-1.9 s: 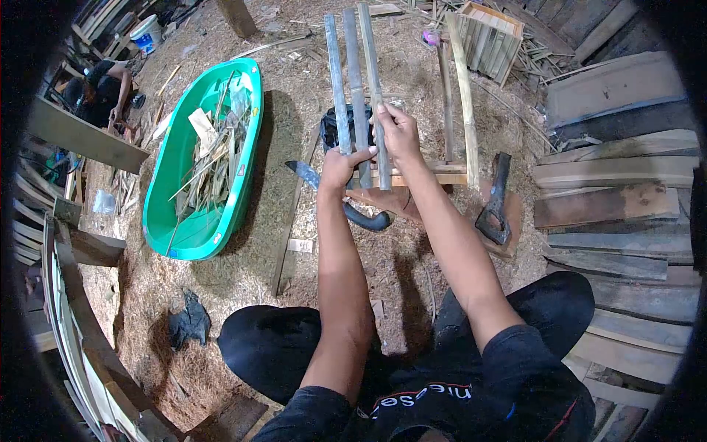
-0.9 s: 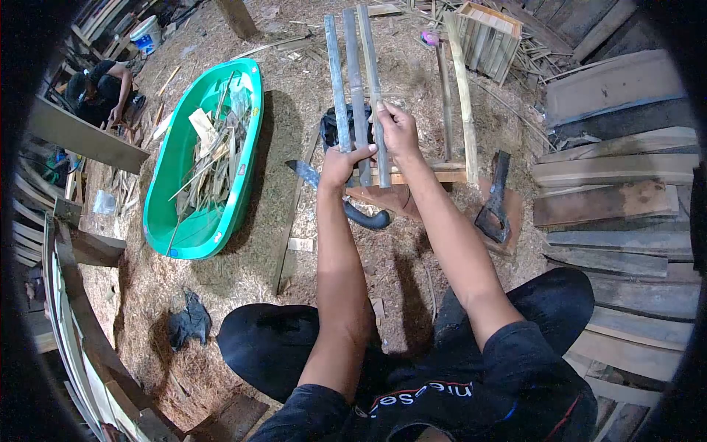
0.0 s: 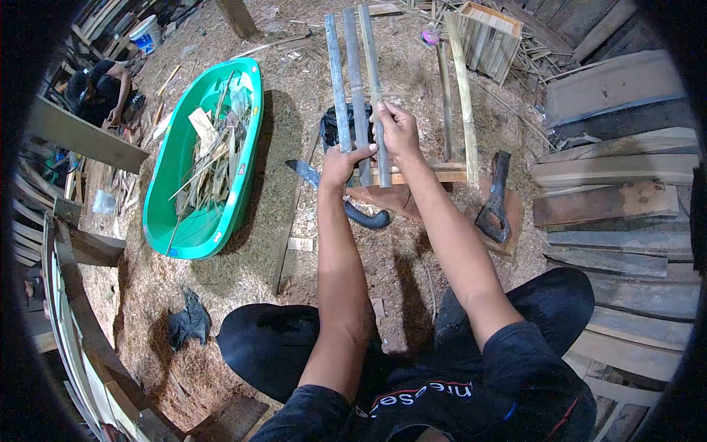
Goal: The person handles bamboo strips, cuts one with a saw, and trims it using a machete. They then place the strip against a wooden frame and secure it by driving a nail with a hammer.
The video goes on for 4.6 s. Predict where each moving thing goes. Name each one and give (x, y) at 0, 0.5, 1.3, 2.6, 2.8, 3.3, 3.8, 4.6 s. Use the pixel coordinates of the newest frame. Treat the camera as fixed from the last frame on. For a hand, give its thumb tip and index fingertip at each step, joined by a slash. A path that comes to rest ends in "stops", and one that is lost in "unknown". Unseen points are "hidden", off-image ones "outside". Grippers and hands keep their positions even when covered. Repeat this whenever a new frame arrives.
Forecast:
wooden frame with legs and slats: (360, 117) (360, 117) (342, 118) (374, 113) (370, 106) (354, 99) stops
bamboo strip: (376, 94) (376, 94) (415, 71) (434, 75) (437, 84) (425, 119) (439, 170) (397, 180)
left hand: (376, 147)/(371, 149) (376, 149)/(371, 145) (356, 132)/(351, 136) (359, 89)/(364, 96) (376, 88)/(371, 94) (352, 119)/(332, 125) (417, 161)/(424, 138) (401, 186)/(389, 179)
right hand: (379, 104)/(370, 110) (379, 103)/(371, 114) (417, 71)/(403, 69) (437, 123)/(439, 122) (439, 131)/(440, 129) (426, 154)/(434, 152) (437, 159)/(428, 159) (444, 201)/(451, 197)

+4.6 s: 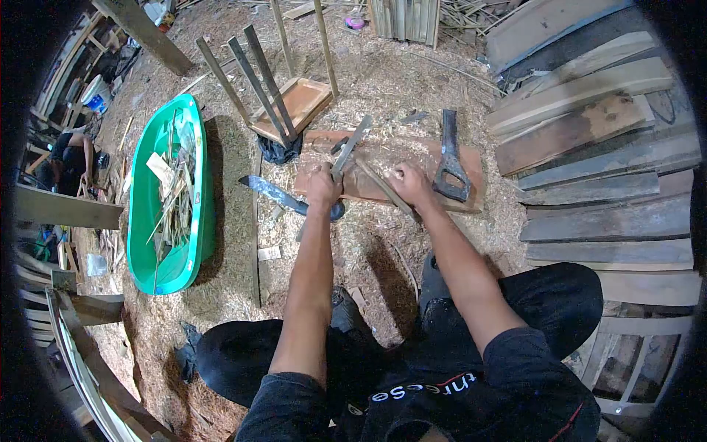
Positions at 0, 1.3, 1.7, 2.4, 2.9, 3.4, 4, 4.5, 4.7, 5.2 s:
bamboo strip: (337, 168) (346, 168) (345, 175) (321, 131) (275, 67) (92, 109) hidden hidden outside hidden
hand saw with dark handle: (450, 157) (450, 154) (430, 150) (414, 59) outside outside hidden hidden hidden hidden
left hand: (341, 172)/(329, 169) (357, 160)/(344, 149) (364, 159)/(358, 148) (358, 112)/(341, 107) (342, 36)/(328, 32) outside unknown
right hand: (390, 175)/(398, 169) (433, 179)/(447, 177) (426, 153)/(433, 158) (396, 83)/(410, 85) (387, 19)/(404, 20) outside unknown

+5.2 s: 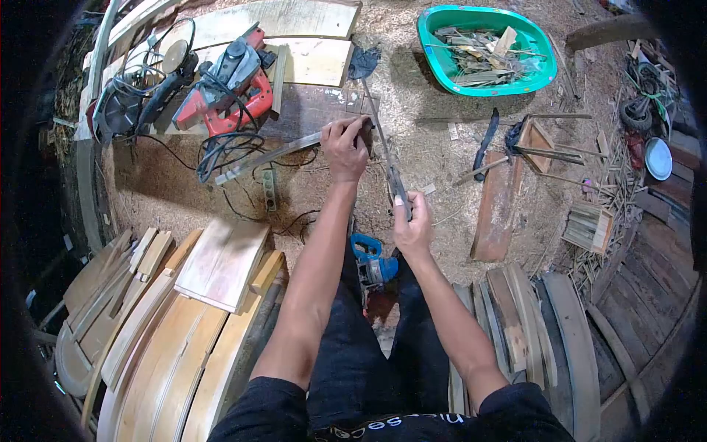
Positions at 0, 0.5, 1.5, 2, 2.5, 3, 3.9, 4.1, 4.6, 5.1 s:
hand saw with dark handle: (387, 155) (384, 152) (384, 146) (385, 149) (388, 151) (389, 147) (386, 142) (383, 140) (375, 120) (380, 127)
right hand: (398, 199)/(402, 201) (395, 194)/(400, 198) (395, 188)/(400, 193) (397, 189)/(404, 195) (399, 192)/(404, 198) (405, 185)/(409, 191) (399, 180)/(404, 187) (397, 180)/(402, 186) (393, 160)/(400, 167) (395, 164)/(399, 174)

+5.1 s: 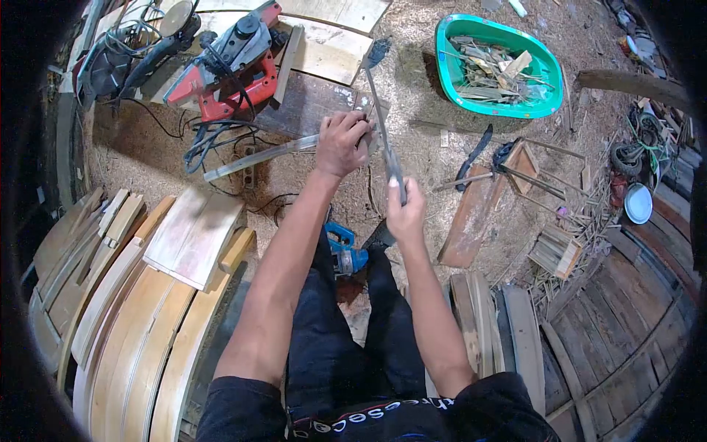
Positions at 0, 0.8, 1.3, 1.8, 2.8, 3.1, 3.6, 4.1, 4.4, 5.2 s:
hand saw with dark handle: (387, 141) (392, 165) (388, 150) (386, 141) (387, 146) (388, 147) (394, 166) (390, 154) (387, 148) (394, 160)
right hand: (394, 183)/(397, 192) (397, 212)/(398, 218) (394, 196)/(396, 203) (396, 183)/(395, 190) (396, 186)/(397, 190) (395, 197)/(398, 203) (403, 212)/(403, 219) (399, 197)/(400, 203) (395, 194)/(398, 203) (401, 205)/(403, 219)

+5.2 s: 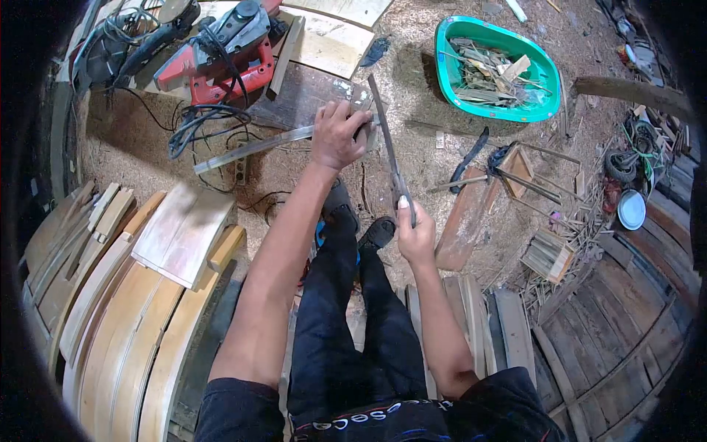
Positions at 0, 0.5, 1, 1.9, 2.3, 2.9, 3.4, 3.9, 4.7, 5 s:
hand saw with dark handle: (392, 157) (391, 159) (392, 153) (402, 166) (401, 144) (386, 137) (388, 139) (390, 139) (392, 148) (393, 150)
right hand: (399, 204)/(400, 218) (396, 202)/(393, 212) (403, 199)/(400, 215) (419, 214)/(415, 229) (405, 195)/(403, 210) (398, 180)/(400, 198) (398, 182)/(400, 200) (400, 181)/(404, 203) (400, 184)/(402, 203) (404, 192)/(404, 208)

